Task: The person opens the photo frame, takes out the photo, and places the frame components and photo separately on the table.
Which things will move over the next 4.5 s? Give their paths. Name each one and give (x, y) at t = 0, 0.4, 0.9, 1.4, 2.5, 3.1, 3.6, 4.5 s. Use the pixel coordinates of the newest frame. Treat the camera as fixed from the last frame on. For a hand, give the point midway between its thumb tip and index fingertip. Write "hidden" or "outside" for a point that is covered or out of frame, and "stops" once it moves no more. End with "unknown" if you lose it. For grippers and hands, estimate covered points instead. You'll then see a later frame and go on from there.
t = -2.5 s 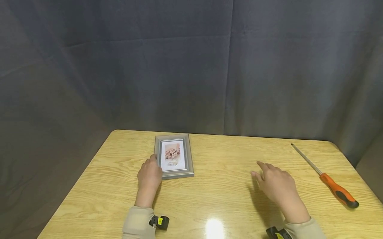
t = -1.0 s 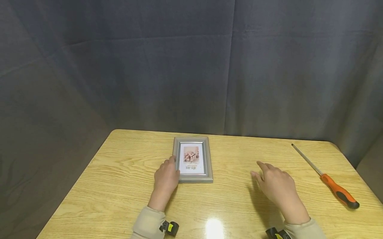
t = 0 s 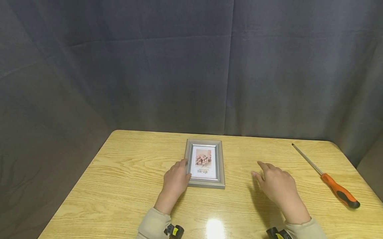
gray photo frame: (204, 163) (205, 163) (205, 163) (205, 163) (207, 163) (207, 161) (206, 159) (212, 155)
left hand: (190, 164) (191, 164) (189, 164) (189, 165) (191, 158) (192, 152) (193, 149) (204, 147)

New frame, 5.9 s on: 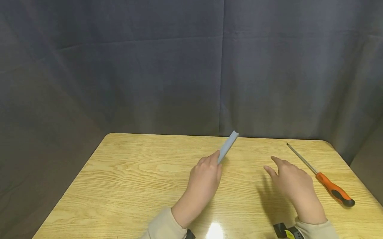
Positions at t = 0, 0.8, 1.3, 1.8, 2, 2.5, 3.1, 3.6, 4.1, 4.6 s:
gray photo frame: (223, 153) (216, 164) (216, 165) (213, 167) (213, 167) (213, 167) (212, 168) (214, 170) stops
left hand: (219, 156) (220, 176) (218, 180) (212, 182) (212, 183) (214, 178) (198, 168) (195, 172) stops
right hand: (263, 160) (268, 160) (268, 160) (269, 159) (269, 160) (268, 159) (265, 160) (264, 160) (262, 160) (271, 156)

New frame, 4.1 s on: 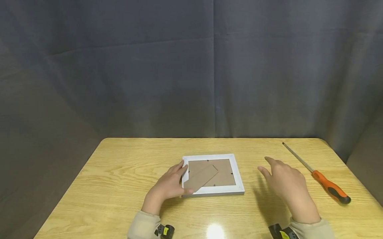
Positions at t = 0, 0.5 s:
right hand: (258, 160) (267, 155)

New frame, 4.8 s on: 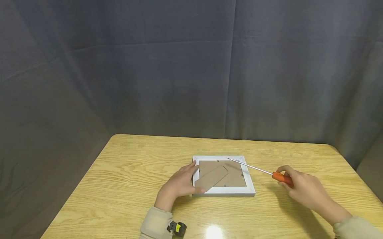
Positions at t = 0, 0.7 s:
orange-handled screwdriver: (274, 175) (256, 169)
right hand: (274, 174) (261, 169)

